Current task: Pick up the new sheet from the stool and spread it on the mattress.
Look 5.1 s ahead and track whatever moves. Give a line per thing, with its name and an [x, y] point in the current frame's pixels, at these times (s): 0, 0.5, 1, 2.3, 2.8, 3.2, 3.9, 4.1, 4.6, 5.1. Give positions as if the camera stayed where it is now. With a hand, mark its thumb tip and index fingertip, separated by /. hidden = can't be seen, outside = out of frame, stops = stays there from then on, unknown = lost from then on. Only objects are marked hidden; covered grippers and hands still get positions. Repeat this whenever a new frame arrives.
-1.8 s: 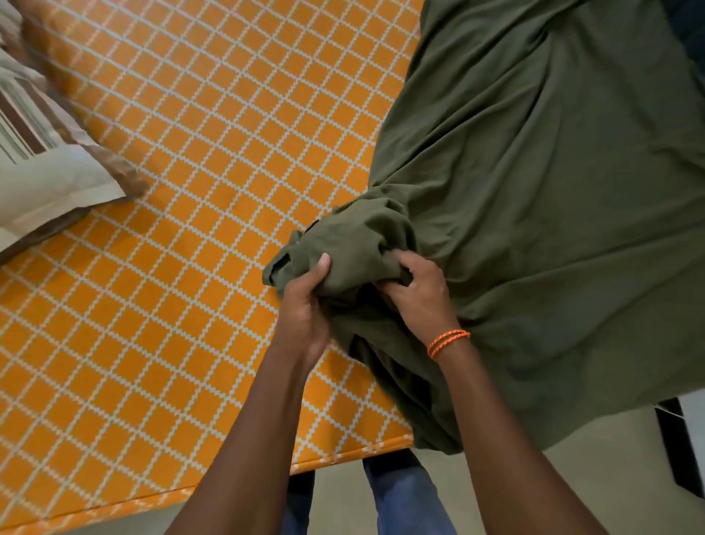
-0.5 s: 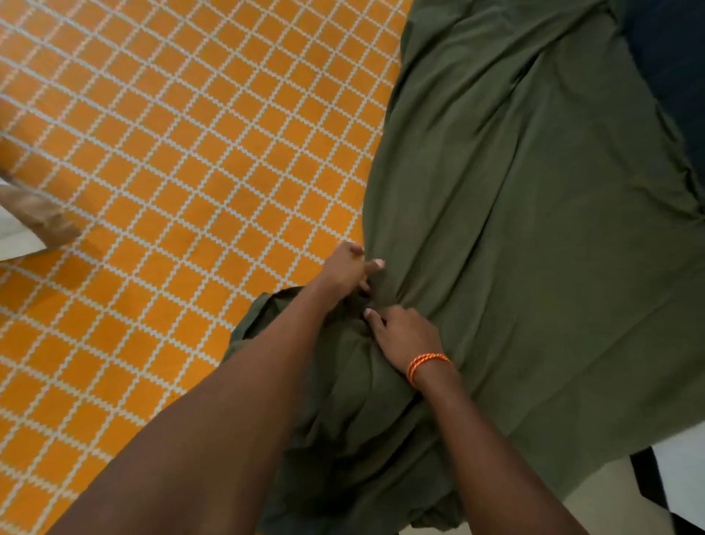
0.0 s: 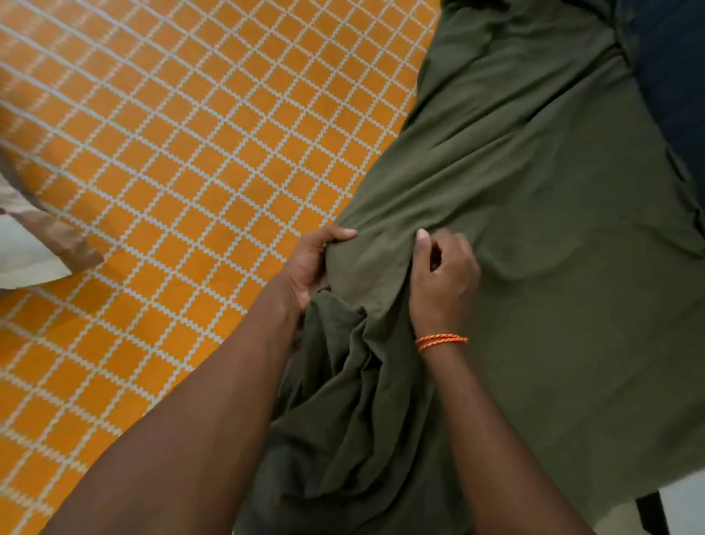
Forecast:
olive green bed sheet: [518, 276] [447, 219] [396, 236] [335, 234] [359, 276] [352, 298] [339, 339] [333, 396] outside outside
left hand: [356, 239]/[378, 231] [182, 40]/[216, 33] [209, 242]/[183, 234] [186, 312]/[174, 313] [144, 360]/[134, 369] unknown
right hand: [425, 234]/[426, 259] [310, 212]/[322, 169] [246, 247]/[274, 205] [193, 332]/[183, 314] [287, 390]/[287, 374] unknown

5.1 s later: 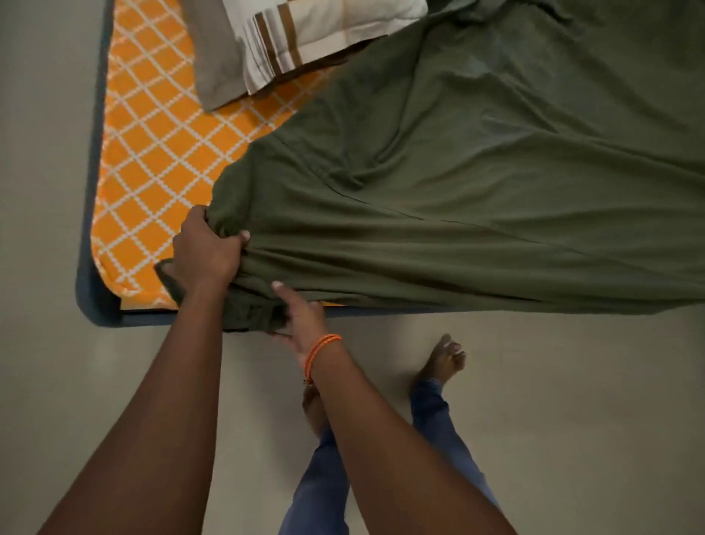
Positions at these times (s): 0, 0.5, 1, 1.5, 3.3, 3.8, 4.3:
olive green bed sheet: [485, 154] [497, 185] [514, 186] [530, 187] hidden hidden [607, 183]
left hand: [248, 231]/[222, 222] [233, 287]/[210, 278] [427, 307]/[430, 286] [445, 295]/[446, 296] unknown
right hand: [268, 285]/[274, 293] [305, 320]/[301, 325] [455, 307]/[450, 305] [527, 290]/[516, 306] unknown

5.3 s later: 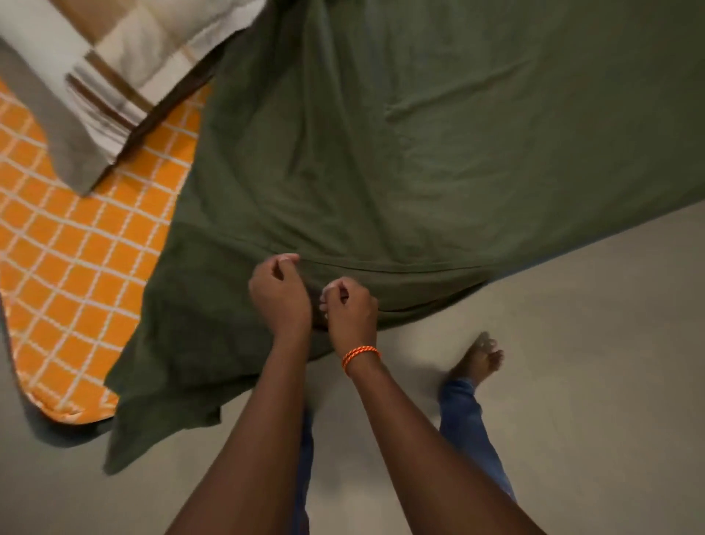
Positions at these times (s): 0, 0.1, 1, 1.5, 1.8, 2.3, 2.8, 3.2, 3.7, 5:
olive green bed sheet: [430, 154] [401, 161] [284, 156] [188, 166] [210, 194] [209, 202] [202, 213] [249, 219] [194, 278] [297, 214]
left hand: [282, 263]/[295, 257] [216, 263]/[213, 255] [167, 260]/[189, 248] outside [4, 283]/outside [74, 350]/[104, 332] [22, 396]/[35, 372] [30, 458]/[24, 431] outside [161, 409]/[210, 412]
right hand: [333, 289]/[324, 299] [284, 285]/[273, 293] [219, 224]/[214, 222] [142, 236]/[134, 237] [101, 280]/[94, 279] [162, 390]/[144, 411] [196, 357]/[183, 355] [192, 405]/[215, 400] [84, 485]/[97, 457] [284, 356]/[268, 355]

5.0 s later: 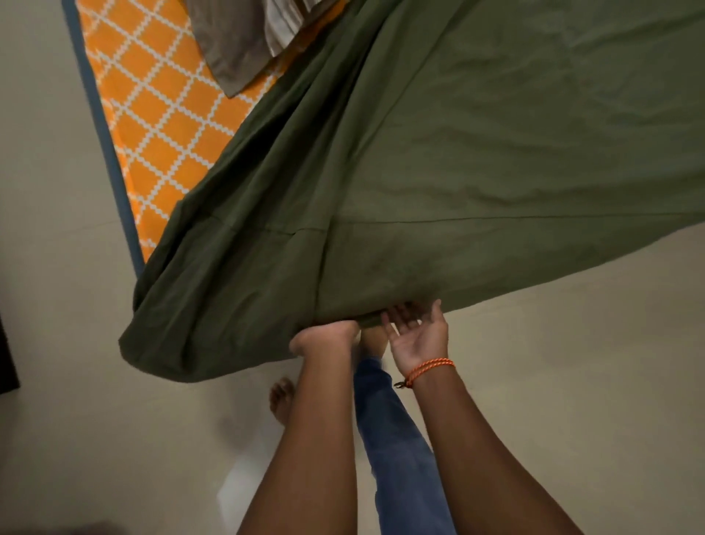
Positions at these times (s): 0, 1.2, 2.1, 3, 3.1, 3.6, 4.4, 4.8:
olive green bed sheet: [463, 143] [456, 153] [393, 158] [254, 152] [236, 156] [224, 157] [246, 131] [280, 150]
left hand: [279, 344]/[316, 354] [295, 335]/[305, 324] [141, 264]/[139, 267] outside [35, 230]/outside [151, 294]/[151, 289] [152, 281]/[173, 271] [176, 379]/[169, 390]
right hand: [434, 296]/[409, 295] [352, 329]/[361, 322] [174, 311]/[181, 338] [123, 241]/[121, 239] [96, 241]/[100, 241] [133, 267]/[151, 268] [85, 278]/[102, 277] [130, 316]/[137, 308]

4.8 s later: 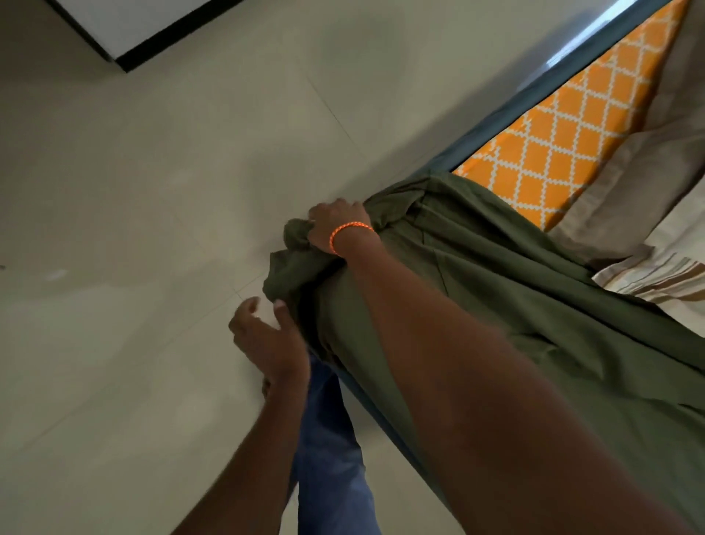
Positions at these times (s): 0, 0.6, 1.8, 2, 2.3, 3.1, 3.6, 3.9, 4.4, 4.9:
olive green bed sheet: [540, 336] [544, 322] [577, 349] [576, 339] [491, 384] [615, 411] [613, 440] [657, 508] outside outside
left hand: [277, 302]/[258, 295] [316, 293]/[313, 268] [355, 257]/[350, 269] [347, 255]/[347, 277] [367, 243]/[370, 251] [440, 207]/[407, 207] [429, 260]/[425, 224] [460, 405]/[464, 373] [543, 505]/[542, 506] outside
right hand: [313, 229]/[314, 222] [345, 271]/[331, 272] [412, 231]/[410, 215] [438, 203]/[437, 208] [436, 183]/[433, 196] [422, 285]/[440, 253] [431, 316]/[450, 285] [462, 434]/[483, 411] outside outside

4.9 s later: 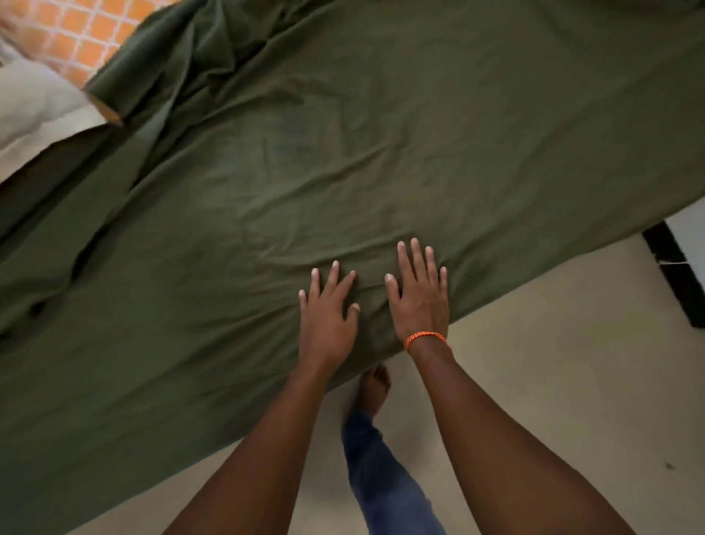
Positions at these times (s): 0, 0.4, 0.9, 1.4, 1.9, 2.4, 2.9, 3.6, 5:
olive green bed sheet: [342, 188] [384, 159] [382, 122] [392, 80] [374, 70] [363, 56] [361, 33] [451, 53] outside
left hand: [353, 304]/[352, 269] [371, 238]/[365, 212] [345, 192]/[347, 191] [316, 112]/[291, 112] [265, 90]/[262, 97] [277, 65]/[247, 47] [233, 49]/[212, 33] [349, 44]/[330, 39] [562, 26]/[545, 1]
right hand: [393, 276]/[408, 245] [427, 229]/[442, 204] [394, 192]/[388, 188] [352, 93]/[364, 88] [324, 76]/[321, 75] [298, 33]/[295, 17] [268, 42]/[265, 38] [362, 38]/[352, 21] outside

